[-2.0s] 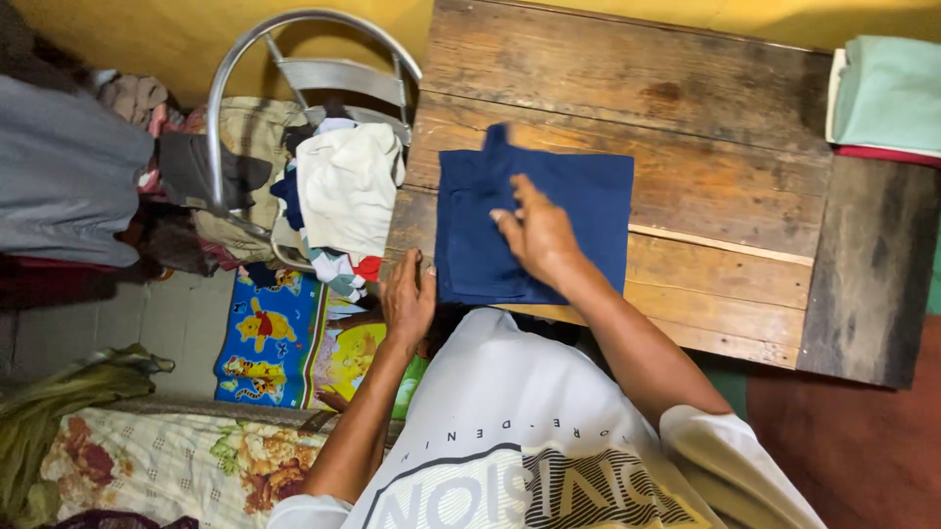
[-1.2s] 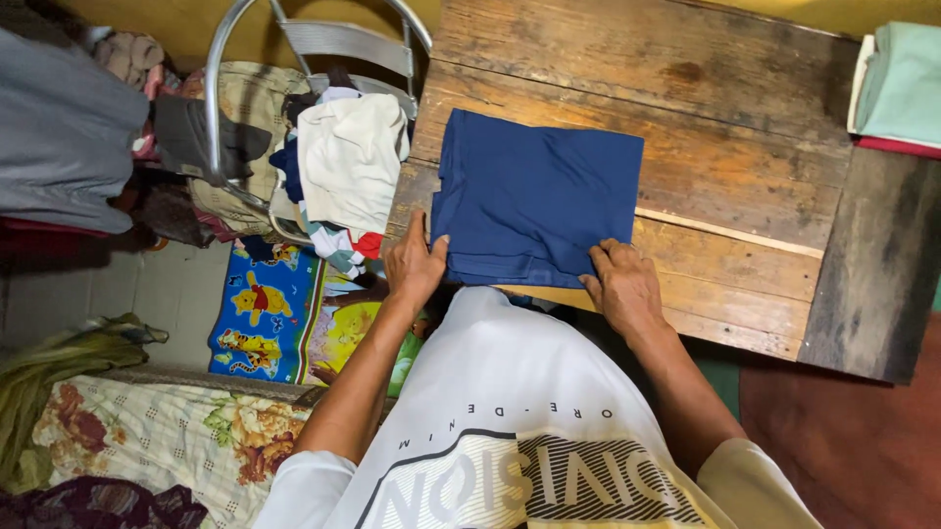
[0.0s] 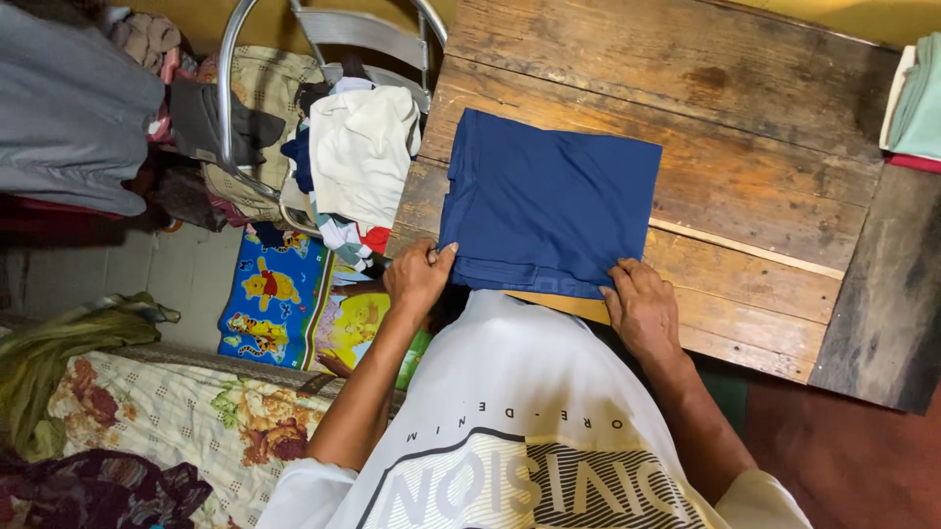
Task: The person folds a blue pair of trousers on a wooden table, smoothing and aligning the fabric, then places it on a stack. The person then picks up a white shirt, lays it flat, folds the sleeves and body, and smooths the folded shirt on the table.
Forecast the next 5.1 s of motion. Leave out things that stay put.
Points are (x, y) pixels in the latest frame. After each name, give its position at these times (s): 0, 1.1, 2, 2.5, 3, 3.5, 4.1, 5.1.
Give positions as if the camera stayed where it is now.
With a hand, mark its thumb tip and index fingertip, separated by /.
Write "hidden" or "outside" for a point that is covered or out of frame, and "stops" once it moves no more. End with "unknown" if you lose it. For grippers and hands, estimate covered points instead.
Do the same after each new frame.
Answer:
navy blue trousers: (548, 206) (546, 212) (543, 213) (547, 209) (680, 189) (682, 210) (689, 213) (697, 234)
left hand: (453, 248)/(435, 248) (438, 268)/(434, 270) (487, 267)/(474, 242) (495, 265)/(477, 234) (491, 265)/(484, 236) (568, 287)/(562, 265) (592, 279)/(585, 275) (641, 292)/(633, 254)
right hand: (602, 287)/(609, 272) (609, 284)/(619, 273) (625, 158)/(644, 124) (647, 158)/(660, 152) (758, 269)/(778, 267) (716, 319)/(727, 323) (714, 324)/(722, 326) (731, 230)/(748, 196)

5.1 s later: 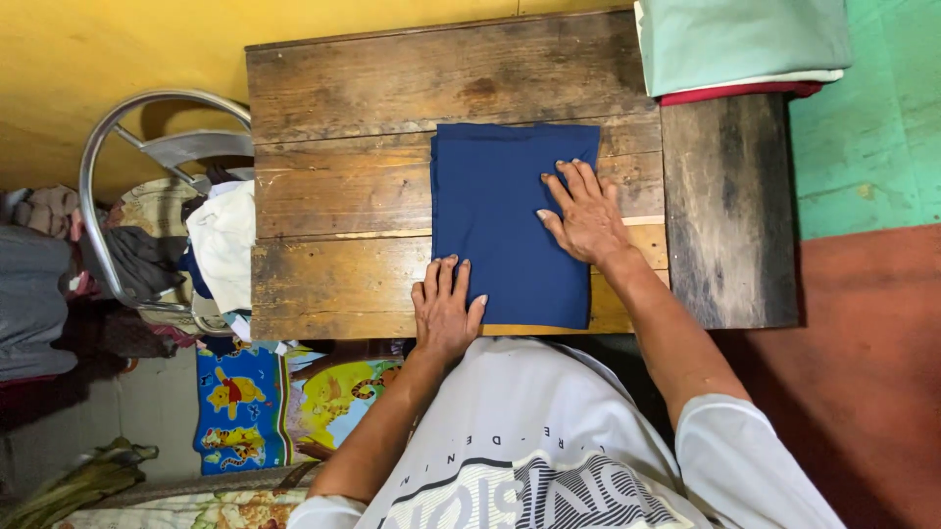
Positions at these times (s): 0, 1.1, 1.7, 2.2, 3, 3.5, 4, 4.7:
left hand: (485, 295)/(466, 262) (495, 279)/(466, 241) (492, 270)/(450, 237) (491, 269)/(450, 237) (481, 268)/(446, 239) stops
right hand: (540, 211)/(545, 176) (449, 229)/(443, 175) (457, 193)/(454, 155) (430, 191)/(425, 158) (518, 164)/(527, 134) (473, 249)/(471, 212) (566, 170)/(591, 141) (539, 244)/(552, 207)

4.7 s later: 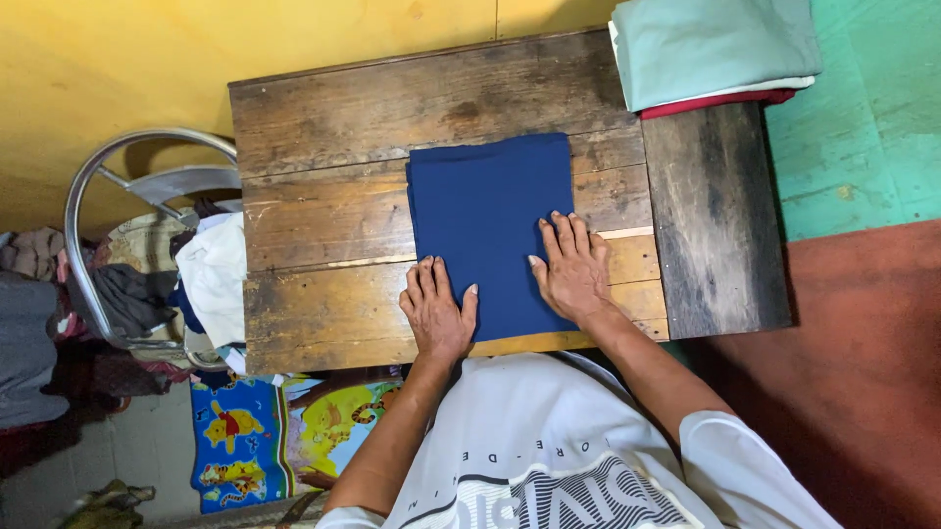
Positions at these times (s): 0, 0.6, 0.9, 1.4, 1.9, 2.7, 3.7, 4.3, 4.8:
left hand: (475, 287)/(439, 260) (519, 277)/(498, 238) (473, 280)/(446, 250) (464, 280)/(434, 253) (464, 281)/(435, 255) (462, 281)/(434, 256) (465, 284)/(422, 257) (451, 283)/(423, 259) (449, 281)/(423, 256)
right hand: (531, 261)/(542, 223) (530, 260)/(544, 224) (532, 259)/(544, 223) (466, 305)/(466, 266) (547, 285)/(555, 250) (483, 242)/(479, 210) (421, 242)/(408, 211) (417, 259)/(409, 226) (520, 209)/(524, 174)

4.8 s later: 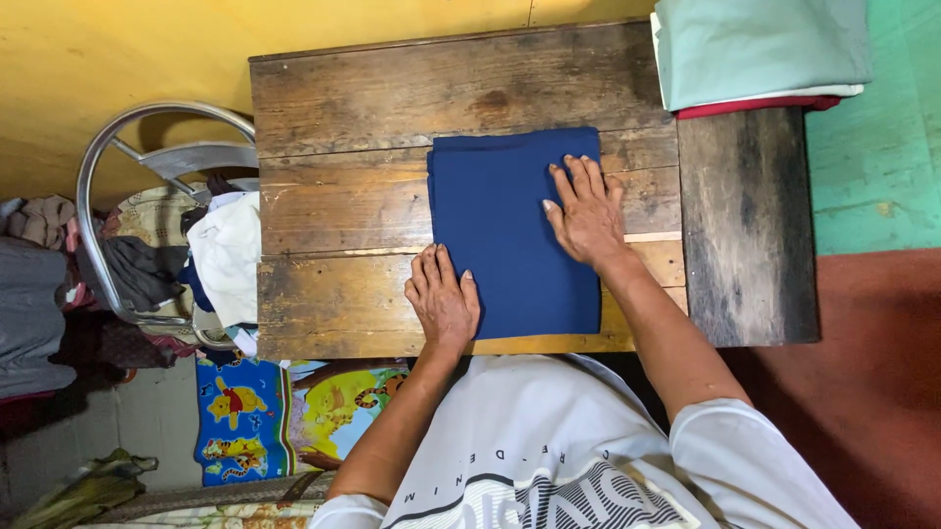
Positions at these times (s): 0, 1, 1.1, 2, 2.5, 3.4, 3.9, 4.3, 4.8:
left hand: (468, 273)/(442, 246) (497, 282)/(479, 246) (540, 294)/(530, 253) (482, 288)/(462, 260) (498, 268)/(496, 236) (473, 353)/(469, 322) (460, 346)/(457, 330) (473, 338)/(463, 313) (457, 331)/(459, 323)
right hand: (546, 203)/(553, 168) (553, 274)/(562, 236) (554, 274)/(564, 236) (551, 271)/(560, 236) (519, 264)/(523, 236) (581, 347)/(583, 314) (593, 340)/(592, 330) (599, 326)/(599, 317) (598, 330)/(600, 324)

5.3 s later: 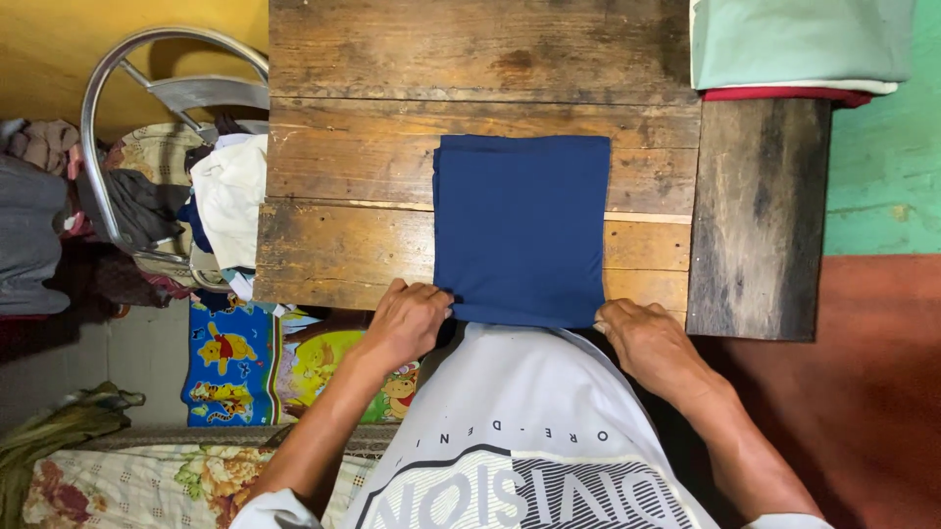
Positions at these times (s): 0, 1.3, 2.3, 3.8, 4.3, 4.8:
navy blue trousers: (520, 231) (521, 184) (522, 183) (519, 179) stops
left hand: (448, 313)/(442, 313) (444, 149)/(442, 144) (500, 179)/(478, 140) (478, 175)/(467, 140) stops
right hand: (603, 327)/(603, 324) (597, 143)/(603, 142) (548, 174)/(564, 140) (529, 191)/(538, 161) (550, 180)/(582, 148) (545, 182)/(581, 152)

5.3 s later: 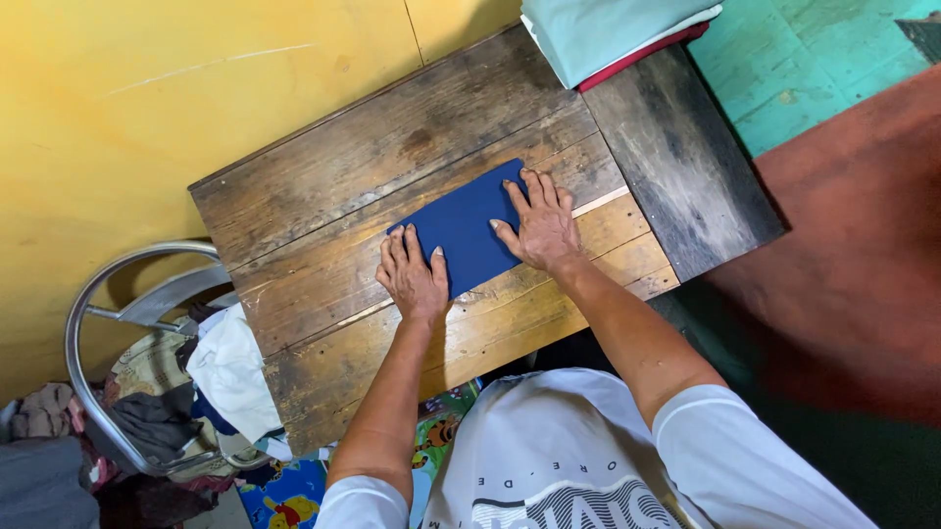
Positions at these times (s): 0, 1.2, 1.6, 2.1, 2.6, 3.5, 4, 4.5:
navy blue trousers: (463, 231) (472, 233) (469, 236) (473, 240) (512, 198) outside (626, 2) outside
left hand: (435, 250)/(410, 226) (435, 257)/(403, 265) (434, 257)/(400, 266) (436, 267)/(418, 268) (472, 227)/(461, 232) (577, 9)/(561, 15) (565, 50)/(542, 50) (588, 40)/(560, 19)
right hand: (493, 224)/(508, 183) (512, 216)/(535, 196) (513, 217)/(520, 200) (512, 218)/(518, 197) (558, 176)/(568, 154) outside outside outside

